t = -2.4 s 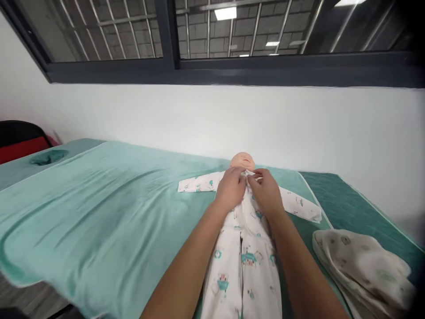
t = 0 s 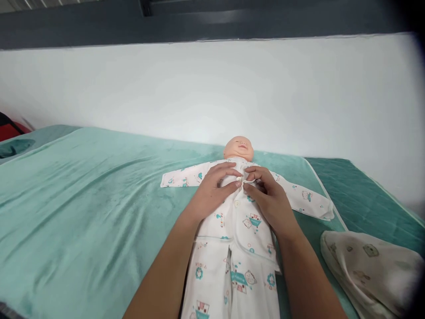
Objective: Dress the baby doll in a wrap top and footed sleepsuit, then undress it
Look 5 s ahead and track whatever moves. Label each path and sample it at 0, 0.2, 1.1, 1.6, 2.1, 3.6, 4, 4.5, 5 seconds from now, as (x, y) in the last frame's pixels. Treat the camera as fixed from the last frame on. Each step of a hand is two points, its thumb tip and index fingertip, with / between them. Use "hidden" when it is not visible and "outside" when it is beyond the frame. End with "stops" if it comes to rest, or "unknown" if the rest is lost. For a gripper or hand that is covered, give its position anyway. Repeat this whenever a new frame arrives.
white printed baby top: (238, 211) (239, 211) (235, 213) (235, 214) (255, 221) (256, 221) (256, 221) (256, 221) (264, 219)
left hand: (240, 183)/(244, 177) (238, 194)/(243, 193) (236, 205)/(240, 207) (241, 206)/(237, 207) (237, 194)/(230, 190) (228, 179)/(229, 175) (231, 182)/(230, 180) (222, 176)/(230, 168) (190, 165)/(193, 162)
right hand: (248, 185)/(249, 183) (256, 182)/(258, 179) (243, 202)/(242, 192) (243, 204)/(243, 195) (263, 181)/(264, 188) (258, 177)/(262, 177) (256, 178)/(259, 178) (255, 178)/(258, 178) (258, 182)/(260, 177)

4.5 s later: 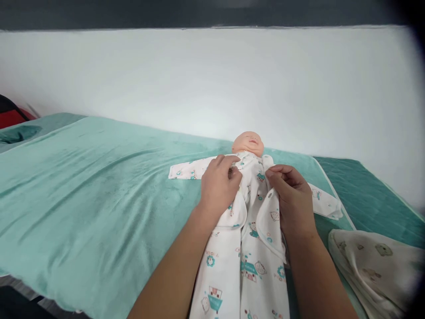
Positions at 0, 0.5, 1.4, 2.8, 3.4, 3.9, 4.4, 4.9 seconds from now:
baby doll: (248, 146) (248, 146) (248, 146) (248, 146) (245, 148) (243, 149) (246, 149) (265, 146)
white printed baby top: (267, 214) (273, 213) (285, 214) (293, 221) (204, 202) (203, 201) (205, 203) (213, 200)
left hand: (233, 169)/(241, 162) (199, 157)/(202, 154) (212, 156)/(217, 154) (207, 172)/(220, 161) (202, 163)/(205, 156) (202, 161)/(204, 158) (202, 162)/(207, 158) (195, 171)/(206, 165)
right hand: (268, 172)/(271, 172) (269, 176)/(271, 172) (277, 165)/(275, 166) (282, 184)/(271, 169) (217, 167)/(217, 165) (213, 169)/(213, 163) (215, 169)/(214, 161) (234, 162)/(228, 158)

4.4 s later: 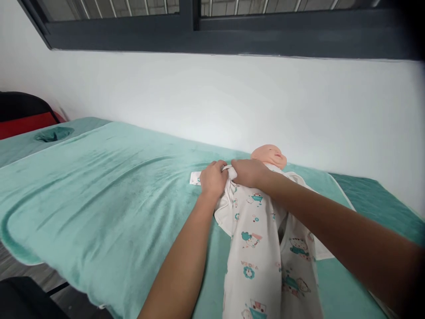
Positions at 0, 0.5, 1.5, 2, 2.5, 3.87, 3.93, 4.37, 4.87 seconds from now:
baby doll: (268, 159) (289, 158) (267, 160) (282, 159) (270, 159) (256, 155) (256, 156) (252, 153) (249, 152)
white printed baby top: (225, 209) (233, 206) (224, 203) (335, 228) (308, 229) (304, 224) (304, 224) (301, 222) (301, 221)
left hand: (224, 170)/(227, 166) (216, 177)/(226, 172) (220, 174)/(222, 169) (252, 179)/(263, 170) (309, 202)/(303, 195) (300, 196)/(300, 189) (303, 198)/(302, 192) (301, 186)/(301, 183) (299, 184)/(302, 179)
right hand: (236, 177)/(234, 169) (257, 171)/(249, 167) (272, 169)/(268, 161) (304, 194)/(297, 183) (316, 195)/(312, 189) (325, 196)/(319, 195) (324, 196)/(319, 195) (325, 196)/(322, 195) (329, 196)/(325, 191)

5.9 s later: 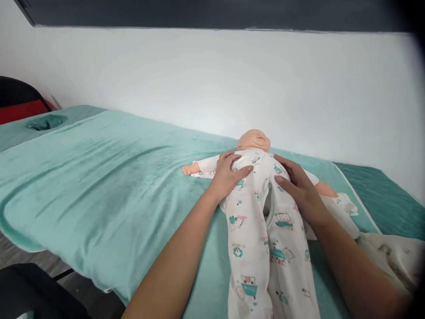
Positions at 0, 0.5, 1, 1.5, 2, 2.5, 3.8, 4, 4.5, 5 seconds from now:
white printed baby pants: (266, 235) (291, 265) (324, 279) (312, 287) (307, 297) (304, 292) (292, 266) (296, 276) (299, 289) (305, 299)
left hand: (251, 166)/(244, 158) (245, 171)/(243, 174) (238, 172)/(240, 172) (237, 177)/(239, 178) (239, 209)/(239, 212) (243, 202)/(236, 190) (256, 225)/(248, 217) (256, 224)/(248, 218) (260, 244)/(253, 242) (258, 248)/(250, 243)
right hand: (276, 176)/(277, 157) (256, 171)/(262, 165) (306, 172)/(311, 194) (295, 218)/(294, 216) (284, 214)/(306, 224) (289, 204)/(303, 221) (287, 212)/(293, 208) (293, 229)/(298, 235) (291, 236)/(295, 243) (297, 252)/(301, 259)

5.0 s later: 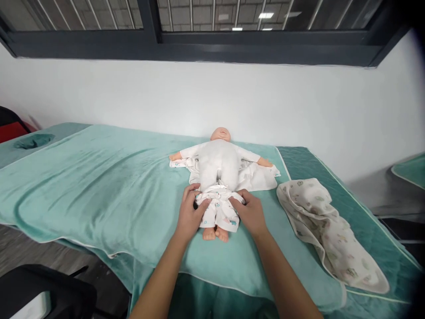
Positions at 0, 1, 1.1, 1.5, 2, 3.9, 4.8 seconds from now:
white printed baby pants: (218, 207) (221, 231) (221, 232) (215, 223) (208, 254) (195, 209) (161, 180)
left hand: (207, 199)/(204, 198) (217, 247)/(207, 238) (220, 262)/(212, 237) (202, 235)/(205, 222) (185, 293)/(197, 264) (211, 218)/(208, 169) (208, 164)/(210, 163)
right hand: (230, 198)/(235, 203) (228, 242)/(235, 230) (226, 242)/(234, 233) (225, 238)/(226, 230) (222, 277)/(231, 247) unknown

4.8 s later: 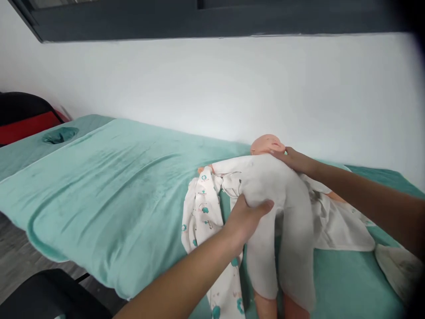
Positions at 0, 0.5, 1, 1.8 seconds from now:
baby doll: (272, 184) (195, 155) (178, 156) (204, 259)
white printed baby top: (335, 222) (335, 222) (335, 222) (349, 272)
left hand: (275, 203)/(264, 191) (184, 157)/(191, 162) (161, 159)/(161, 165) (382, 310)/(420, 295)
right hand: (270, 152)/(279, 150) (211, 131)/(219, 131) unknown

